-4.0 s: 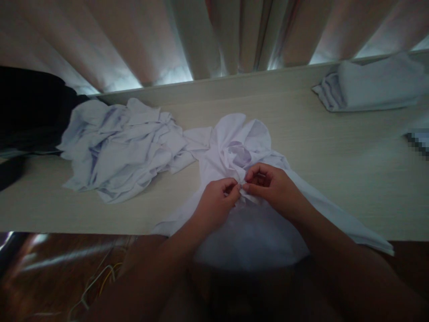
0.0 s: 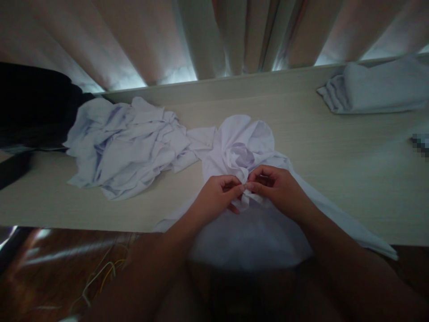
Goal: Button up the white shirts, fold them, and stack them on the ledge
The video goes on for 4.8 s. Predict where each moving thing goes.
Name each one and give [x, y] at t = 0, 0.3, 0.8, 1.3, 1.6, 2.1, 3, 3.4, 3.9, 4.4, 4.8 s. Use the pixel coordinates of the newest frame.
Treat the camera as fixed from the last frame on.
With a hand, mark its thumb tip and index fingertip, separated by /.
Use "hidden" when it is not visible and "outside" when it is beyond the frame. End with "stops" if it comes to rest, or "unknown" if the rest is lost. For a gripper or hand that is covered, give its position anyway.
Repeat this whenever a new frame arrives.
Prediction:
white button-up shirt: [247, 195] [247, 195] [245, 195] [244, 194] [247, 194] [248, 197] [251, 203] [249, 202] [248, 196] [247, 192] [251, 194]
left hand: [248, 187]/[245, 195] [250, 194]/[242, 195] [234, 170]/[230, 177] [227, 163]/[227, 172] [236, 197]/[232, 191] [219, 180]/[221, 180] [218, 178]/[229, 182] [221, 165]/[227, 168] [251, 175]/[241, 184] [244, 180]/[239, 182] [248, 183]/[245, 187]
right hand: [246, 186]/[250, 185] [245, 189]/[249, 187] [248, 188]/[257, 179] [249, 181]/[251, 188] [261, 168]/[262, 179] [261, 167]/[265, 178] [270, 188]/[271, 185] [279, 181]/[282, 184] [252, 176]/[254, 181] [252, 174]/[252, 178] [251, 178]/[250, 179]

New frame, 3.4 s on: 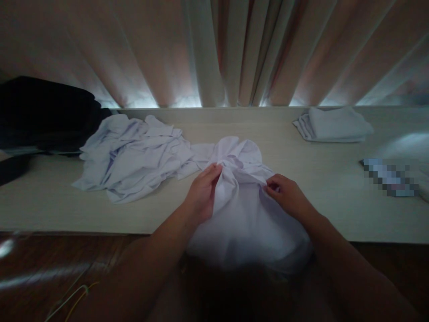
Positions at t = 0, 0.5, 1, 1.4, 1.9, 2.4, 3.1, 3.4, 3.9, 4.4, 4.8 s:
white button-up shirt: [243, 200] [242, 195] [242, 192] [245, 194] [243, 193] stops
left hand: [225, 168]/[228, 170] [245, 178]/[237, 186] [239, 182]/[235, 185] [242, 185]/[240, 189] [240, 182]/[238, 188] [239, 183]/[237, 189] [239, 182]/[239, 187] [240, 183]/[239, 187] [239, 185]/[239, 189] [239, 183]/[238, 187] [241, 187]/[239, 190]
right hand: [266, 186]/[268, 189] [246, 178]/[247, 183] [246, 177]/[245, 181] [245, 181]/[244, 183] [247, 182]/[243, 184] [242, 186]/[240, 184] [242, 185]/[242, 183] [240, 186]/[241, 184] [240, 186]/[240, 184] [240, 187]/[241, 184] [242, 185]/[244, 177]

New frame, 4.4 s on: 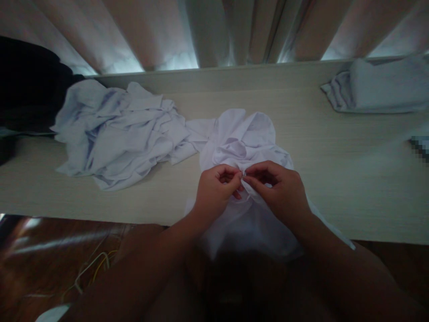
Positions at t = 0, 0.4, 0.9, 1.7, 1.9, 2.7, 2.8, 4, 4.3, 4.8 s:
left hand: [244, 174]/[243, 178] [246, 178]/[245, 182] [255, 183]/[249, 181] [249, 184]/[247, 181] [248, 185]/[247, 182] [246, 186]/[247, 182] [246, 185]/[247, 181] [256, 189]/[244, 185] [248, 179]/[247, 183] [248, 177]/[246, 185]
right hand: [246, 178]/[247, 174] [249, 176]/[251, 166] [253, 174]/[250, 168] [251, 176]/[250, 172] [251, 176]/[251, 172] [251, 175]/[251, 172] [251, 176]/[251, 173] [249, 178]/[249, 175] [255, 173]/[252, 170] [250, 178]/[248, 171]

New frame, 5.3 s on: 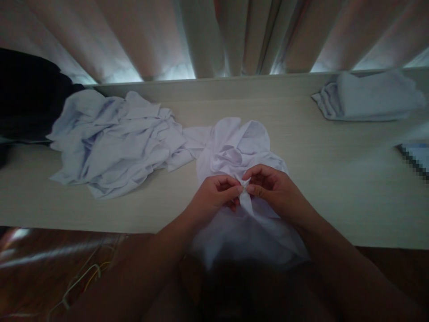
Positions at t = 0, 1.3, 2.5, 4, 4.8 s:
white button-up shirt: [244, 194] [248, 195] [253, 200] stops
left hand: [244, 189]/[241, 193] [242, 199]/[235, 199] [235, 182]/[236, 191] [260, 203]/[255, 204] [259, 205]/[257, 203]
right hand: [245, 188]/[244, 180] [266, 154]/[270, 154] [273, 212]/[278, 222] [268, 193]/[277, 189] [260, 204]/[263, 202]

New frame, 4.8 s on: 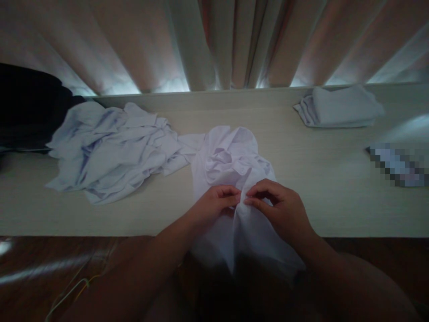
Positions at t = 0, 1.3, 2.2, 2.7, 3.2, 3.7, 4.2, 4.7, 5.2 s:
left hand: [245, 199]/[244, 200] [241, 196]/[244, 203] [244, 201]/[243, 206] [244, 203]/[246, 205] stops
right hand: [246, 199]/[249, 197] [247, 196]/[247, 194] [246, 199]/[251, 187] [248, 199]/[246, 199] [250, 197]/[248, 197] stops

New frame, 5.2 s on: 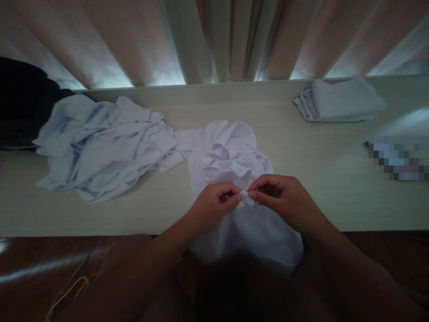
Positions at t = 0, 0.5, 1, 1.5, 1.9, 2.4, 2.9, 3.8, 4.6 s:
white button-up shirt: [238, 195] [239, 195] [238, 194] [237, 194] [237, 195] [238, 195] [244, 194] [241, 191] [246, 191]
left hand: [243, 196]/[245, 202] [242, 196]/[238, 204] [239, 191]/[237, 193] [241, 189]/[239, 194] [242, 198]/[238, 201] [241, 204]/[236, 208] [199, 171]/[199, 166] [202, 156]/[213, 162] [209, 169]/[208, 177]
right hand: [249, 195]/[250, 194] [249, 193]/[252, 190] [241, 191]/[243, 190] [239, 195]/[240, 190] [239, 201]/[239, 195] [240, 207]/[239, 206] [289, 166]/[288, 161] [189, 214]/[189, 192] [226, 158]/[225, 180]

